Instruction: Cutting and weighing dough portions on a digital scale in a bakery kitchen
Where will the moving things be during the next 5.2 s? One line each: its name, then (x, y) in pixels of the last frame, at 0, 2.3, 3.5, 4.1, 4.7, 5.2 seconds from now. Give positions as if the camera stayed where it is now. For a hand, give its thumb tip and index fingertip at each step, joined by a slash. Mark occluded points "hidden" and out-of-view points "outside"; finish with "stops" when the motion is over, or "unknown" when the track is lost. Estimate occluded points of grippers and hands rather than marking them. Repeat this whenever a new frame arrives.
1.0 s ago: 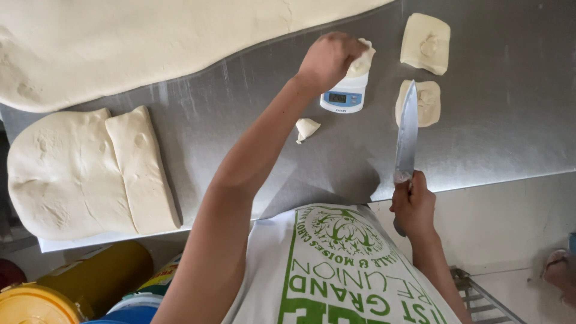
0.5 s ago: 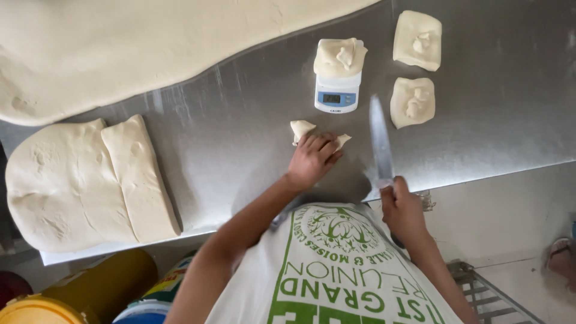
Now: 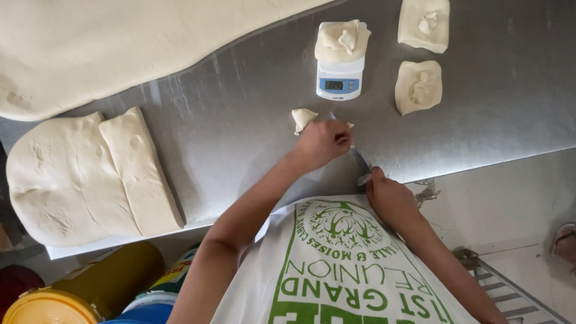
large kitchen knife: (358, 158) (418, 133) (169, 183) (325, 104) (321, 163) (313, 175)
long dough strip: (142, 171) (142, 171) (143, 185) (214, 195) (232, 174) (233, 178)
small dough lump: (303, 119) (305, 118) (235, 100) stops
left hand: (346, 136)/(348, 132) (313, 123)/(310, 110) (155, 135)/(139, 134) (166, 195)/(156, 189) (300, 162)/(291, 133) (284, 165)/(283, 140)
right hand: (370, 185)/(377, 185) (406, 173)/(408, 182) (151, 207)/(170, 199) (296, 131)/(322, 111) (322, 194)/(323, 200) (314, 199)/(317, 202)

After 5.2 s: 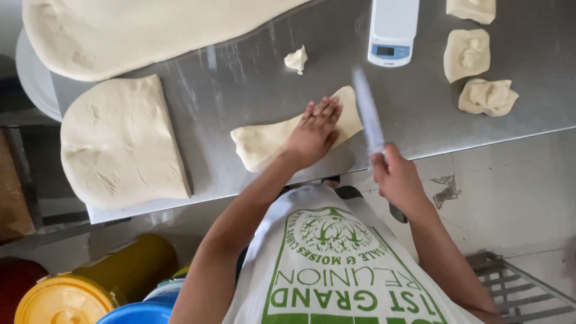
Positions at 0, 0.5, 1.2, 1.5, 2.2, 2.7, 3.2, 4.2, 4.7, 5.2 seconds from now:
large kitchen knife: (373, 131) (346, 129) (352, 135) (431, 123) (507, 96) (500, 70) (503, 60) (499, 86) (401, 102) (275, 161)
flat rectangular dough piece: hidden hidden (349, 107) (369, 124) (406, 15) (400, 13) stops
small dough lump: (296, 60) (296, 60) (296, 60) (296, 60) (296, 60) (343, 28) outside hidden hidden hidden
left hand: (336, 128)/(338, 101) (329, 116)/(320, 99) (333, 119)/(317, 100) (364, 142)/(361, 123) (408, 4)/(399, 6) (324, 34)/(323, 19) (394, 7)/outside (409, 1)/(398, 0) (260, 170)/(241, 155) (254, 173)/(241, 167)
right hand: (374, 155)/(375, 159) (357, 158)/(365, 156) (360, 167)/(368, 164) (420, 152)/(418, 157) (491, 124)/(494, 134) (487, 103)/(488, 110) (492, 93)/(490, 102) (486, 117)/(488, 125) (400, 135)/(401, 137) (298, 187)/(303, 184)

